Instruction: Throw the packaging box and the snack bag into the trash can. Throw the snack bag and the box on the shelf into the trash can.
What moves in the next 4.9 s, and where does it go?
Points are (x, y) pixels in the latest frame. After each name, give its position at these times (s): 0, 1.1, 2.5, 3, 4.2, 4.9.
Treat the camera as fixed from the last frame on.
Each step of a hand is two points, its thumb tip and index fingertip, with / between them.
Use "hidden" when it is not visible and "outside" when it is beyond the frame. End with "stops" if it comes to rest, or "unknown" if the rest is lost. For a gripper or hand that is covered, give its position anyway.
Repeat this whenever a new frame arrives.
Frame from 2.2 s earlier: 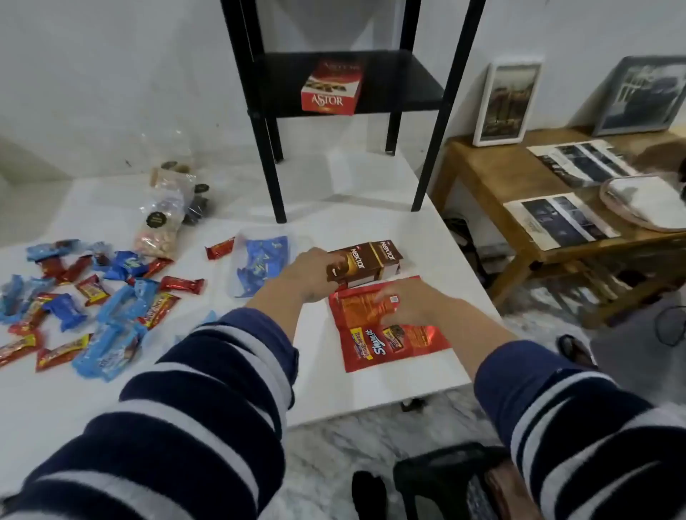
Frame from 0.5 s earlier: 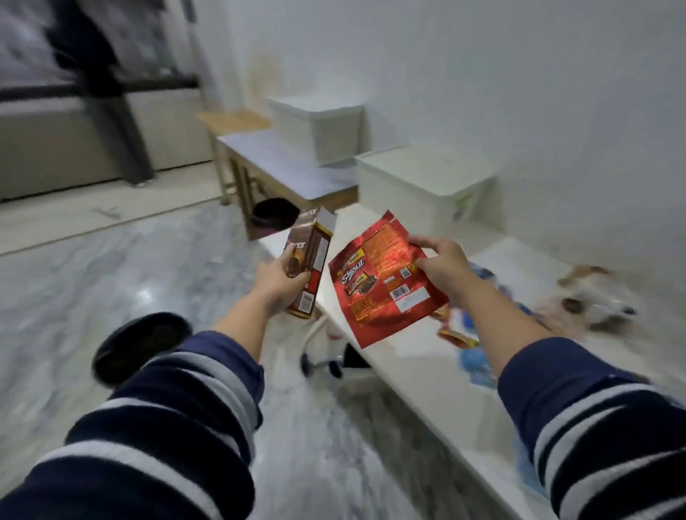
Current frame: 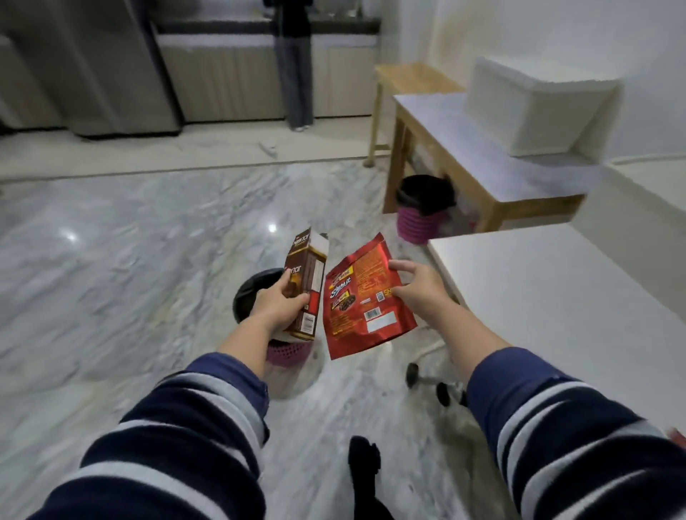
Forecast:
brown Astor box: (303, 283) (272, 295) hidden hidden hidden hidden
red snack bag: (364, 299) (286, 284) hidden hidden hidden hidden
left hand: (309, 292)/(288, 266) (275, 291)/(264, 294) (366, 233)/(374, 226) outside unknown
right hand: (389, 287)/(387, 261) (290, 284)/(287, 274) (396, 240)/(406, 231) outside unknown

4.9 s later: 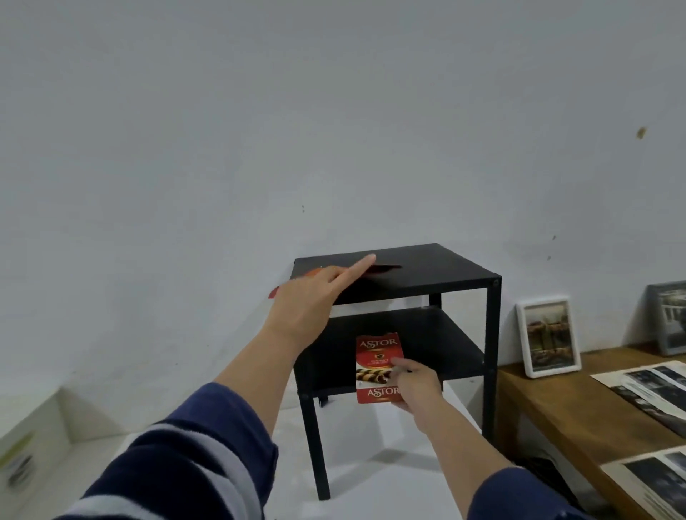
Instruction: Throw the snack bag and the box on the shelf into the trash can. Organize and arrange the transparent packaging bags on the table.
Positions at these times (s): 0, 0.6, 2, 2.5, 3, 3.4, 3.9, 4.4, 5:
red snack bag: (322, 272) outside hidden hidden hidden hidden hidden hidden hidden
red Astor box: (378, 368) outside hidden hidden hidden hidden hidden hidden hidden
left hand: (320, 299)/(364, 252) outside unknown
right hand: (397, 375)/(391, 359) outside/(253, 456) unknown

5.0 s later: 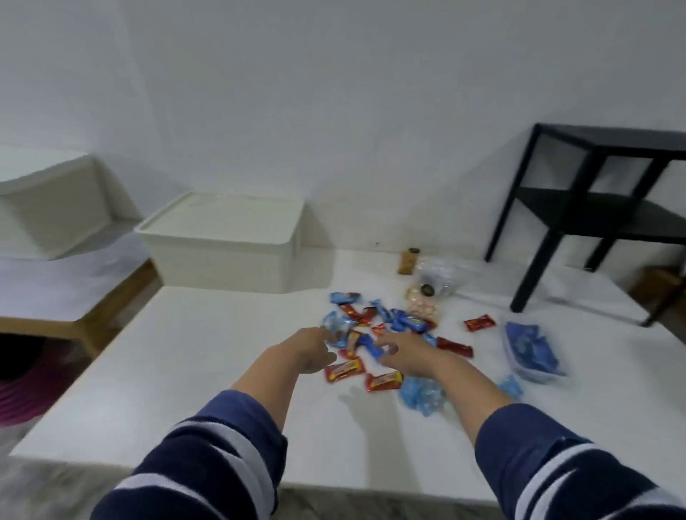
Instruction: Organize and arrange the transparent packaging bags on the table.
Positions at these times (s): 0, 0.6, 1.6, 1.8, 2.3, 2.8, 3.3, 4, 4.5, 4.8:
left hand: (335, 351)/(335, 341) (411, 281)/(411, 274) (416, 293)/(418, 279) (413, 292)/(419, 280) (423, 303)/(426, 277) (426, 303)/(426, 280) (423, 308)/(427, 282) (421, 307)/(429, 284) (420, 307)/(429, 284) (415, 306)/(428, 285)
right hand: (379, 356)/(372, 342) (455, 295)/(453, 288) (449, 277)/(448, 277) (446, 276)/(445, 276) (442, 276)/(441, 277) (434, 275)/(433, 274) (428, 273)/(424, 275) (422, 271)/(422, 274) (438, 276)/(431, 275) (440, 277)/(438, 272)

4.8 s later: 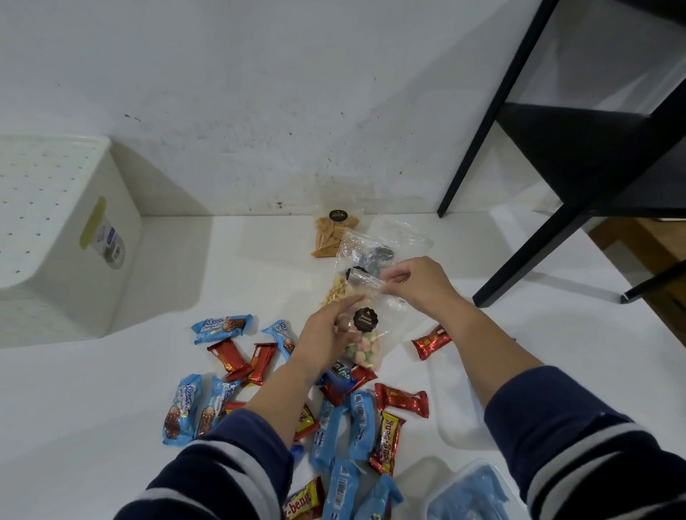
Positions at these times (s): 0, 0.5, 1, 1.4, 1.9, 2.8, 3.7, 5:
clear bag of pastel candies: (366, 327) (367, 324) (369, 332) (372, 331) (347, 291) (212, 203) stops
clear bag of small yellow puffs: (349, 276) (349, 276) (349, 276) (349, 276) hidden hidden (358, 287) (345, 310)
left hand: (345, 334)/(365, 299) (342, 329)/(364, 295) (365, 286)/(374, 297) (369, 322)/(370, 298) (331, 317)/(336, 267) (202, 229)/(207, 189) (354, 308)/(347, 259) (337, 334)/(337, 286)
right hand: (383, 288)/(381, 276) (393, 281)/(387, 283) (376, 289)/(373, 291) (378, 284)/(380, 282) (357, 300)/(385, 249) (223, 225)/(223, 192) (397, 247)/(385, 242) (362, 270)/(363, 267)

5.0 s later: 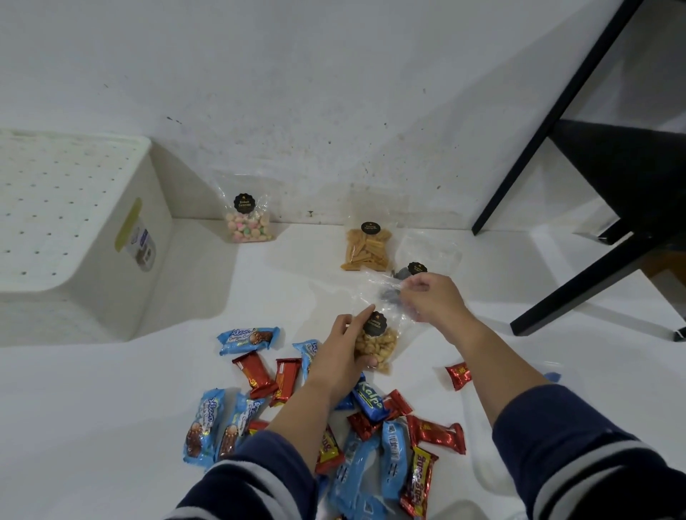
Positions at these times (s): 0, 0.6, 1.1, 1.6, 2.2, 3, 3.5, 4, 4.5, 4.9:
clear bag of small yellow puffs: (377, 330) (379, 335) (384, 336) (386, 337) (376, 330) (375, 323) (373, 326) (374, 326) (374, 316) (344, 282)
left hand: (366, 355)/(370, 303) (364, 357)/(375, 308) (363, 357)/(384, 310) (364, 358)/(384, 310) (350, 350)/(376, 303) (345, 348)/(374, 299) (380, 279)/(381, 295) (380, 285)/(383, 289) (366, 285)/(373, 283) (330, 298)/(336, 254)
right hand: (399, 289)/(399, 286) (392, 284)/(390, 286) (390, 284)/(389, 284) (386, 277)/(385, 278) (405, 300)/(401, 292) (399, 286)/(402, 293) (388, 293)/(388, 299) (392, 293)/(392, 297) (386, 315)/(388, 293) (369, 260)/(379, 255)

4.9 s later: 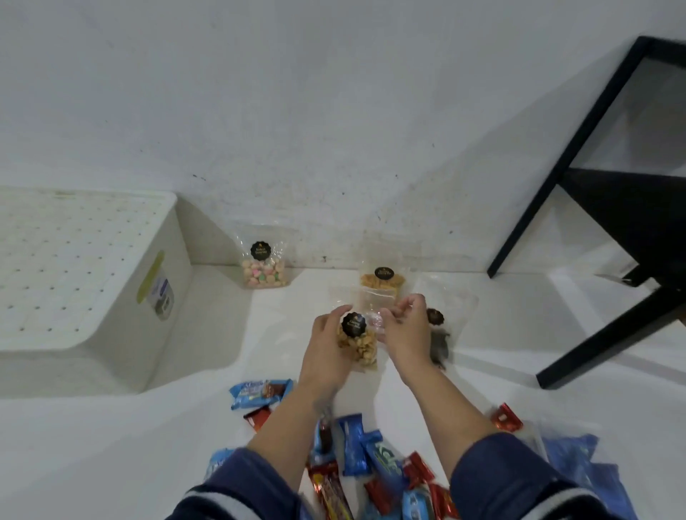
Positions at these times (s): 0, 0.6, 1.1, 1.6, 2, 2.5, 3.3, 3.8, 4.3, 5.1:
clear bag of small yellow puffs: (359, 333) (308, 267) stops
clear bag of golden crackers: (383, 279) (383, 279) (383, 279) (367, 315) (380, 375) (381, 387) (381, 389) stops
left hand: (345, 351)/(351, 304) (299, 285)/(299, 250) (376, 294)/(357, 264) (350, 338)/(344, 280) (352, 397)/(355, 329) (351, 407)/(356, 338) (352, 410)/(357, 343) stops
right hand: (384, 311)/(394, 306) (327, 256)/(325, 233) (403, 247)/(403, 236) (397, 269)/(397, 264) (434, 326)/(425, 329) (421, 335)/(419, 333) (404, 331)/(399, 332) (393, 325)/(390, 326) (387, 326)/(379, 329) (373, 325)/(371, 325)

